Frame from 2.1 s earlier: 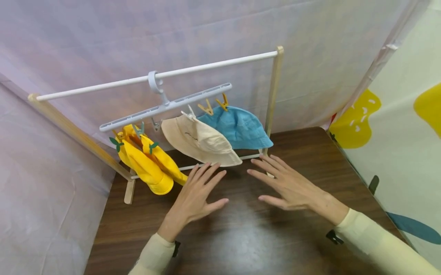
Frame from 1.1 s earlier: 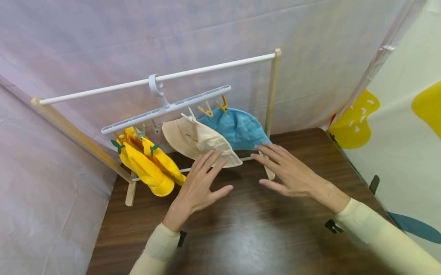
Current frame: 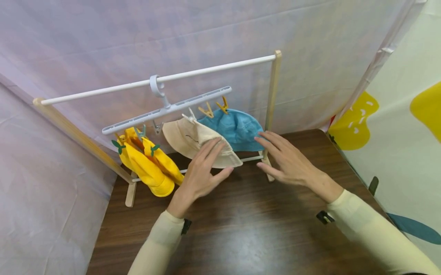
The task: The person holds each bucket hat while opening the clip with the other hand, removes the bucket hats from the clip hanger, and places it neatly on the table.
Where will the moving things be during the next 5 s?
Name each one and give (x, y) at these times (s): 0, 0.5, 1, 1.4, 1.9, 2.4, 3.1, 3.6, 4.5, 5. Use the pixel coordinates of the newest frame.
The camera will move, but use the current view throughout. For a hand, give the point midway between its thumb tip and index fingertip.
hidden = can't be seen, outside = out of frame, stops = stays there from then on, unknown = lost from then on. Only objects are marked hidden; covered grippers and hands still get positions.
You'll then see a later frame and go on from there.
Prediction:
blue bucket hat: (238, 130) (238, 130) (238, 130) (239, 130) (239, 134) (239, 140) (239, 147) (238, 149) (235, 153) (236, 156)
left hand: (234, 154) (235, 148) (236, 143) (235, 139) (232, 134) (230, 127) (228, 120) stops
right hand: (262, 152) (263, 142) (261, 132) (259, 128) (256, 130) (253, 135) (251, 143) (250, 147) (246, 154) (246, 158)

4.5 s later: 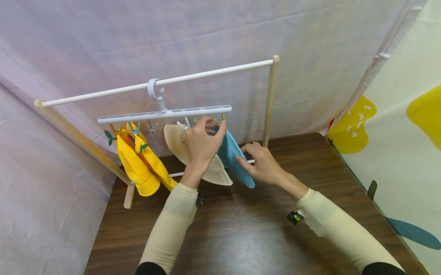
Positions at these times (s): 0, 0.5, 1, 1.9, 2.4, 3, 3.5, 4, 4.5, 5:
blue bucket hat: (232, 156) (233, 159) (234, 160) (235, 162) (239, 163) (242, 166) (243, 169) (244, 171) stops
pale blue-gray clip hanger: (164, 115) (165, 114) (165, 115) (164, 114) (163, 115) (162, 115) (162, 115) (165, 115) (166, 115) (173, 110)
right hand: (244, 157) (243, 160) (243, 162) (245, 159) (249, 156) (251, 158) (252, 160) (252, 161) (254, 162) (256, 163)

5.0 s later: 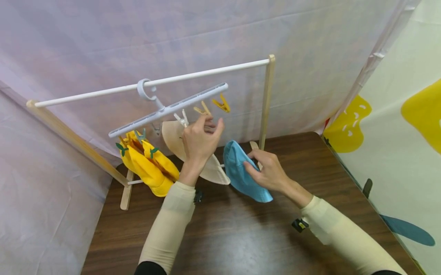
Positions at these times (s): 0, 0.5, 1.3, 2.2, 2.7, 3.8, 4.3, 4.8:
blue bucket hat: (243, 172) (244, 173) (248, 174) (255, 177) (257, 178) (264, 178) (270, 178) (282, 178)
left hand: (224, 119) (229, 122) (232, 128) (216, 127) (195, 126) (158, 122) (160, 119) (159, 119)
right hand: (251, 162) (253, 163) (256, 165) (262, 168) (265, 170) (276, 172) (285, 172) (298, 171)

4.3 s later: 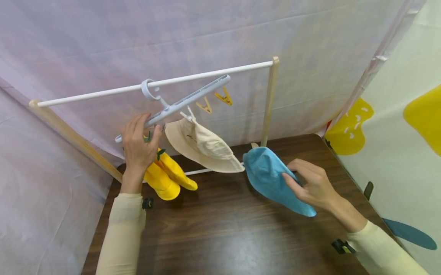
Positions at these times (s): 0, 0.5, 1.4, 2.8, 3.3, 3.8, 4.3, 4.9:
blue bucket hat: (274, 180) (285, 178) (302, 172) (298, 162) (296, 158) stops
right hand: (289, 174) (301, 173) (317, 167) (322, 154) (322, 150) (321, 148) stops

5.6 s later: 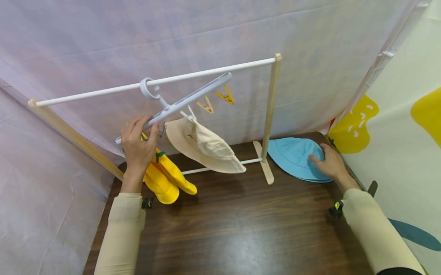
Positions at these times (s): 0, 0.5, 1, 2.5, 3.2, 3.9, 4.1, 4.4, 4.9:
right hand: (319, 148) (314, 152) (309, 153) (279, 160) (257, 156) (237, 148) (235, 146) (230, 144) (224, 143)

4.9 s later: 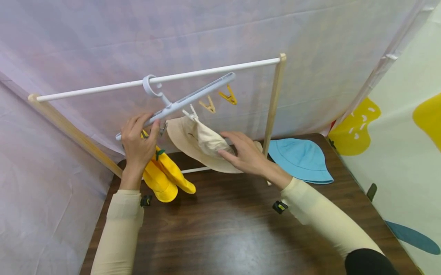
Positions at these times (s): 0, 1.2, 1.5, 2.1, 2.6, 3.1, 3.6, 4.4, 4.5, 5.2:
left hand: (164, 117) (163, 117) (162, 116) (163, 117) (170, 121) (181, 123) (188, 120) (193, 120) stops
right hand: (226, 142) (225, 144) (224, 144) (224, 145) (224, 146) (223, 147) (223, 147) (222, 149) stops

